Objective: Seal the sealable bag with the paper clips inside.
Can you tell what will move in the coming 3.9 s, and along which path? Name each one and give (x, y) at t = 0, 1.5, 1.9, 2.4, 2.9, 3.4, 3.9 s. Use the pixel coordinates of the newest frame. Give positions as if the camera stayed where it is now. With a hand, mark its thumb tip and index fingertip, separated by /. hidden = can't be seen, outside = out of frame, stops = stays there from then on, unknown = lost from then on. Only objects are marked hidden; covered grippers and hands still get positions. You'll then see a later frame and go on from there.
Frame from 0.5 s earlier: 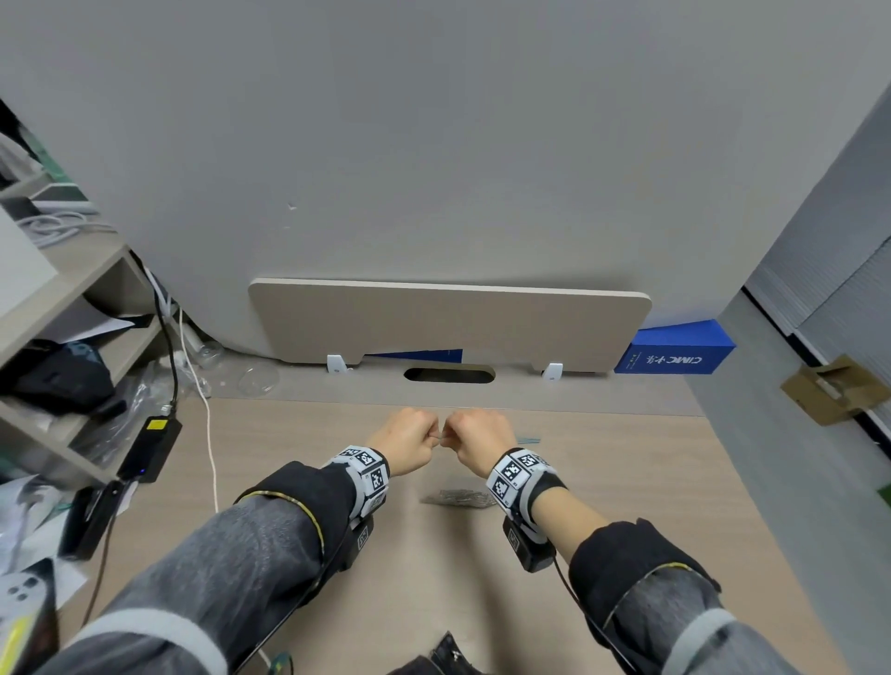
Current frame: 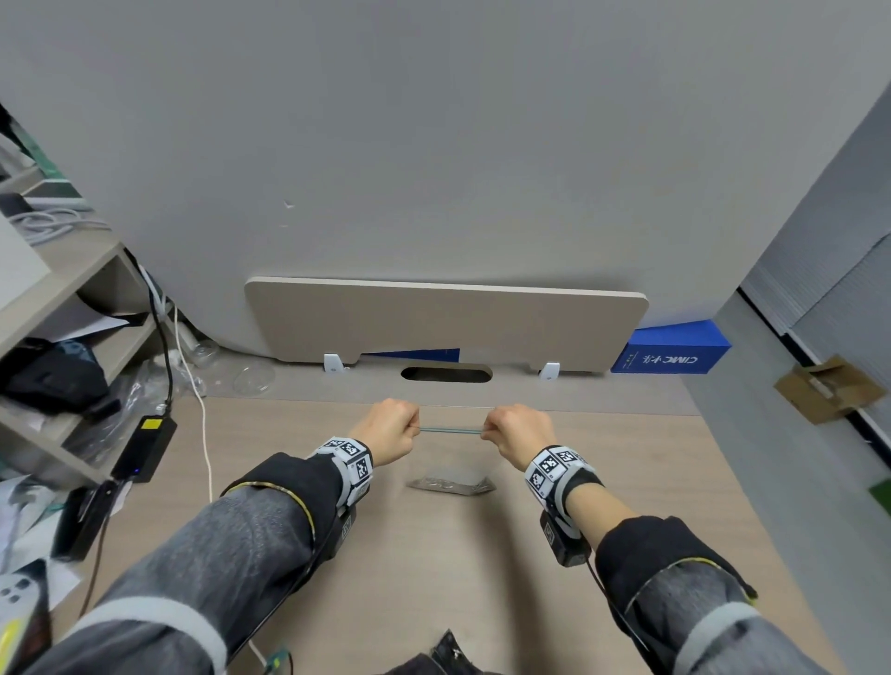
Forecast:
clear zip bag with paper clips: (452, 462) (458, 464) (460, 456) (505, 457) (598, 483) (606, 472) (592, 464)
left hand: (406, 428)/(411, 435) (444, 425)/(436, 428) (413, 419)/(403, 423) (457, 406)/(458, 414) (549, 437)/(552, 455) (575, 461)/(576, 457) (575, 513)/(581, 485)
right hand: (483, 426)/(487, 429) (484, 424)/(484, 430) (499, 416)/(500, 422) (550, 421)/(564, 425) (670, 456)/(674, 455) (636, 461)/(628, 457) (607, 517)/(597, 481)

